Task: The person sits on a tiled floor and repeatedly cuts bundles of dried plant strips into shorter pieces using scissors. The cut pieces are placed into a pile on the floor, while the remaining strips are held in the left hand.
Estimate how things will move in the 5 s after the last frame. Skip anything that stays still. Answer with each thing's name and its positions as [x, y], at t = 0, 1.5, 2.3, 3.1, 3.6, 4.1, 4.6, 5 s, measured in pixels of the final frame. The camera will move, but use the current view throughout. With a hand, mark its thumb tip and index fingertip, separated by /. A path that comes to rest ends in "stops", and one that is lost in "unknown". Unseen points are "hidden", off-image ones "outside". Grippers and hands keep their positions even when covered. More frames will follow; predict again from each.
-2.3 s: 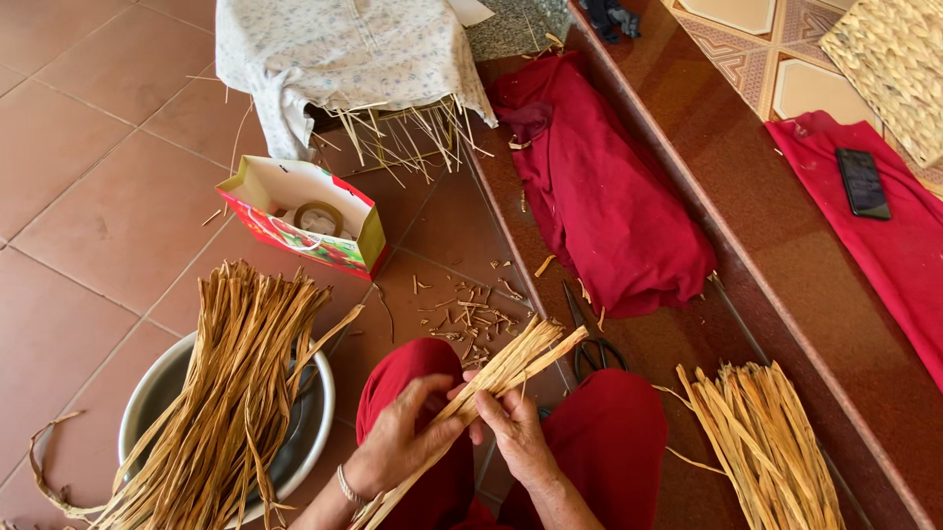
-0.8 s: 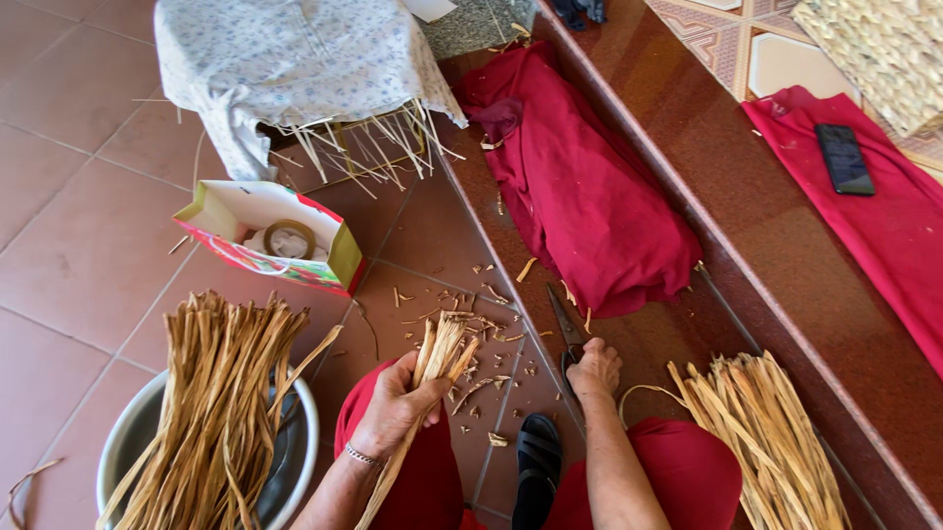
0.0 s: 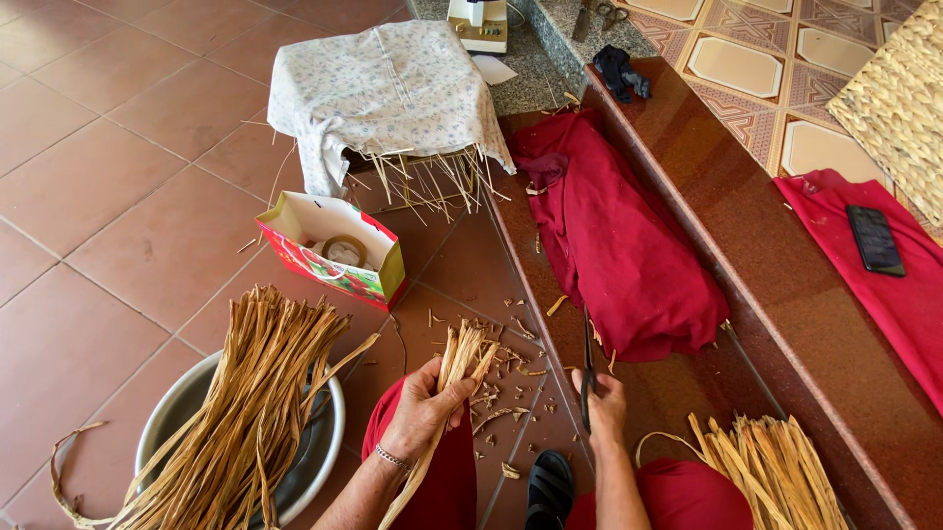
black-handled scissors: [588, 375] [526, 429] hidden hidden hidden hidden hidden hidden
bundle of dried plant strips: [442, 405] [451, 398] [457, 396] [460, 397] [457, 401] [465, 396] [467, 394] [455, 395]
left hand: [471, 382]/[471, 378] [467, 375]/[475, 375] [474, 379]/[477, 376] [481, 385]/[478, 380] [483, 384]/[479, 375] [488, 391]/[480, 387] [487, 389]/[484, 377] [472, 392]/[469, 351]
right hand: [574, 368]/[595, 366] [524, 445]/[507, 412] unknown

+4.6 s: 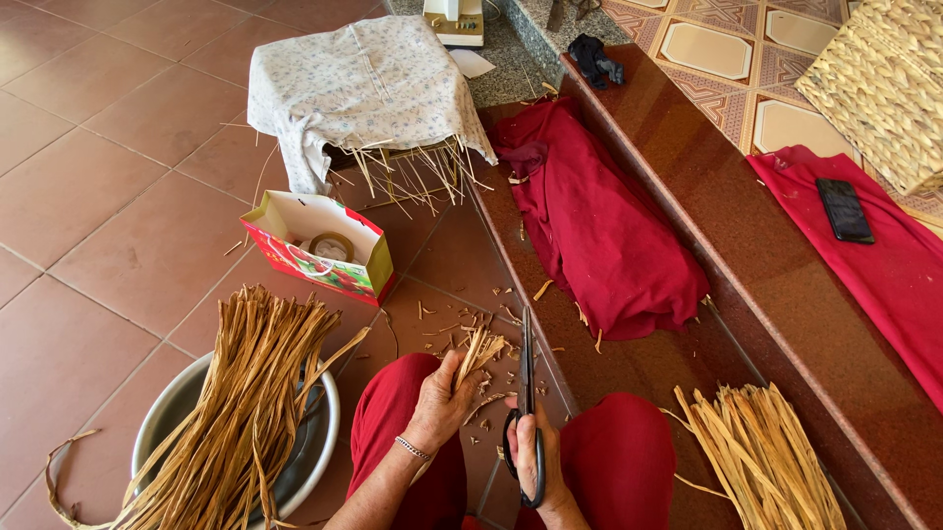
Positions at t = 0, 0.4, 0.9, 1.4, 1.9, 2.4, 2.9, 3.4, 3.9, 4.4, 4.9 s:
black-handled scissors: hidden hidden hidden [511, 408] [505, 413] [509, 412] [509, 413] [507, 411] [563, 391] [501, 414] [503, 415]
bundle of dried plant strips: [460, 383] [448, 385] [449, 390] [450, 395] [450, 395] [451, 398] [456, 399] [450, 398] [451, 411] [449, 398] [450, 394]
left hand: [479, 376]/[476, 365] [465, 381]/[460, 340] [480, 373]/[480, 359] [481, 382]/[484, 374] [479, 378]/[482, 374] [480, 382]/[484, 376] [485, 379]/[489, 378] [477, 374]/[482, 369] [483, 396]/[487, 391] [461, 364]/[471, 371] [463, 364]/[469, 377]

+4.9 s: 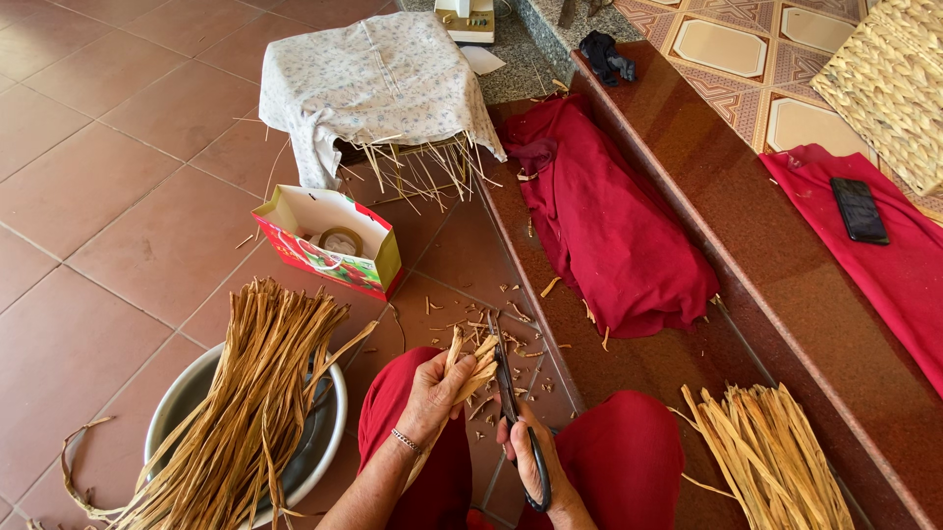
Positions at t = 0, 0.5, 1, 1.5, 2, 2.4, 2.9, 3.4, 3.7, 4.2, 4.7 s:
black-handled scissors: [510, 408] [516, 408] [502, 414] [502, 412] [514, 409] [561, 355] [597, 371] stops
bundle of dried plant strips: [457, 389] [466, 388] [469, 372] [469, 371] [476, 378] [457, 387] [443, 411] [452, 421] [446, 440] [513, 401] [478, 405]
left hand: [470, 360]/[475, 373] [480, 371]/[480, 379] [462, 353]/[465, 353] [473, 364]/[474, 364] [479, 364]/[478, 368] [486, 386]/[483, 370] [484, 387]/[485, 383] [482, 400]/[496, 387] [500, 408]/[512, 393] [504, 419]/[498, 336] [471, 419]/[483, 397]
right hand: [521, 417]/[497, 396] [519, 418]/[496, 402] [513, 422]/[490, 412] [516, 418]/[497, 416] [512, 419]/[500, 414] [547, 360]/[576, 350] [591, 391]/[605, 355] [571, 336]/[569, 325] [513, 366]/[489, 342] [507, 387]/[509, 373] [609, 372]/[612, 367]

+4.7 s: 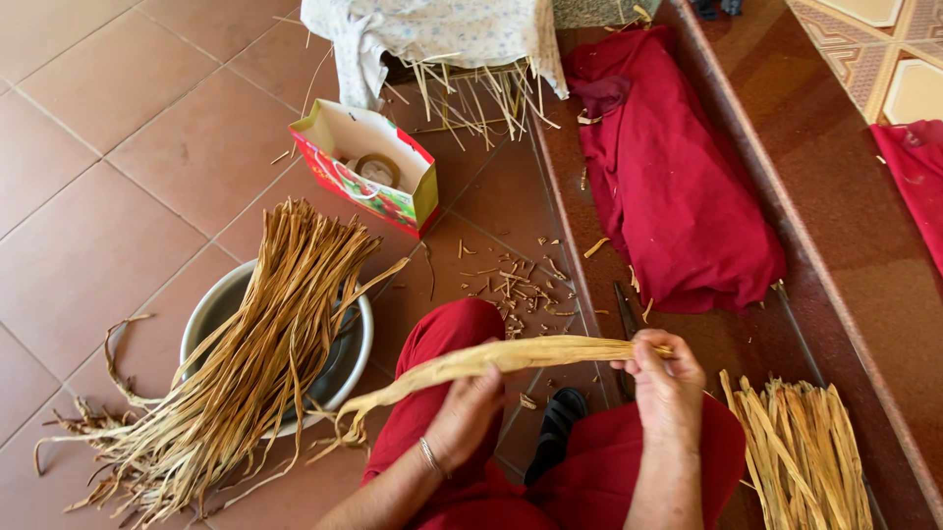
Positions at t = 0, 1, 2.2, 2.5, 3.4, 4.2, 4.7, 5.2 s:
black-handled scissors: [628, 321] [628, 321] [636, 336] [634, 341] [598, 355] [552, 336] [545, 351] [550, 348]
bundle of dried plant strips: [501, 356] [464, 297] [425, 298] [423, 296] [433, 299] stops
left hand: [493, 370]/[507, 349] [359, 179]/[371, 178] [490, 230]/[480, 244] [489, 246]/[489, 252] [486, 231]/[493, 241] [499, 265]/[504, 270] [475, 236]/[483, 239] [481, 250]/[489, 256]
right hand: [643, 344]/[646, 339] [617, 385]/[619, 387] [617, 343]/[638, 329] [622, 364]/[648, 345] [577, 358]/[594, 321] [535, 351]/[550, 323] [540, 367]/[526, 346] [543, 356]/[525, 345]

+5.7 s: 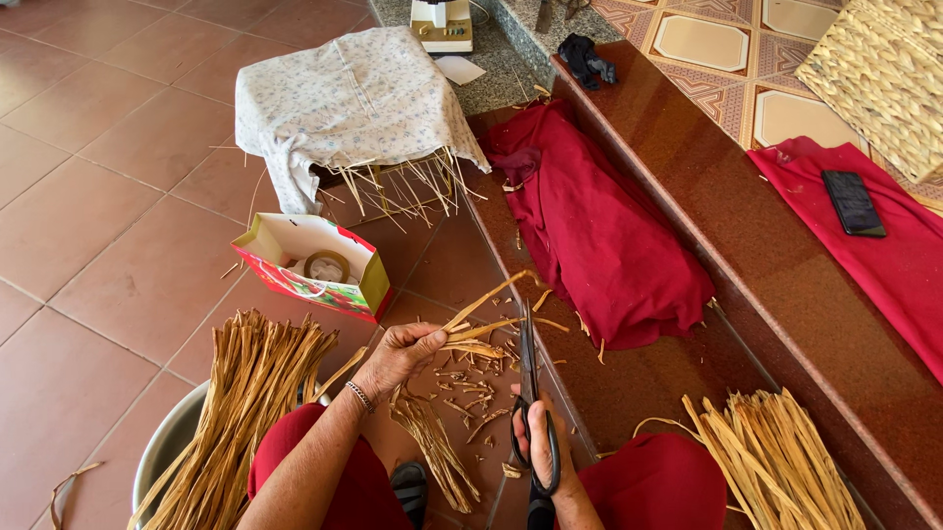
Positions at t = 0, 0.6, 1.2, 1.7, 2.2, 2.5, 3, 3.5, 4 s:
black-handled scissors: [530, 395] [543, 393] [560, 374] [588, 383] [586, 371] stops
bundle of dried plant strips: [402, 390] [399, 398] [382, 399] [402, 395] [451, 393] [486, 378] outside outside outside
left hand: [441, 335]/[451, 339] [443, 354]/[449, 363] [436, 346]/[445, 341] [433, 339]/[447, 337] [484, 357]/[485, 311] [503, 372]/[503, 316] [493, 351]/[494, 315] [488, 362]/[494, 348] [483, 363]/[490, 353]
right hand: [541, 400]/[515, 391] [565, 396]/[523, 379] [543, 374]/[567, 367] [584, 401]/[602, 362] [517, 366]/[515, 354] [521, 351]/[513, 342] outside outside outside

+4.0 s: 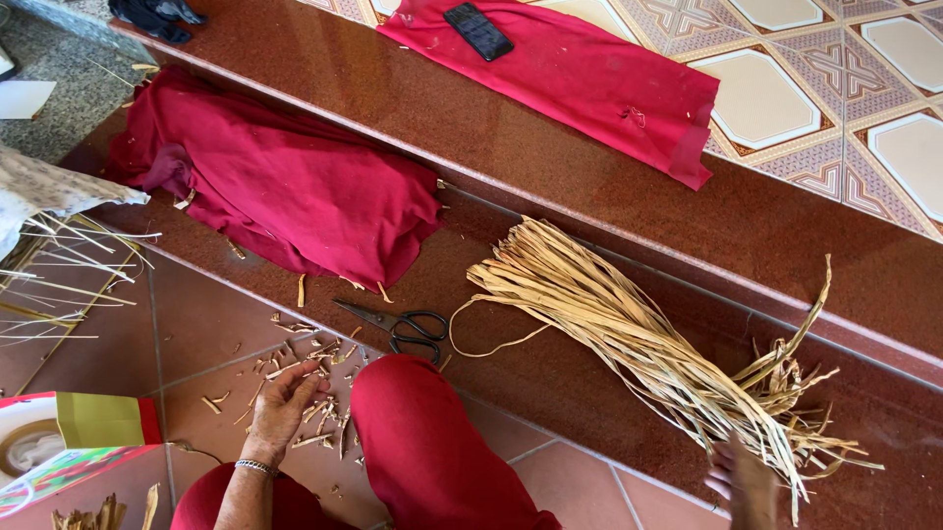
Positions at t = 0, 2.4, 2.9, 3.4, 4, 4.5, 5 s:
bundle of dried plant strips: hidden hidden hidden hidden outside [310, 493] [334, 461]
left hand: [318, 373]/[322, 357] outside outside outside [247, 526]/[260, 517] outside outside

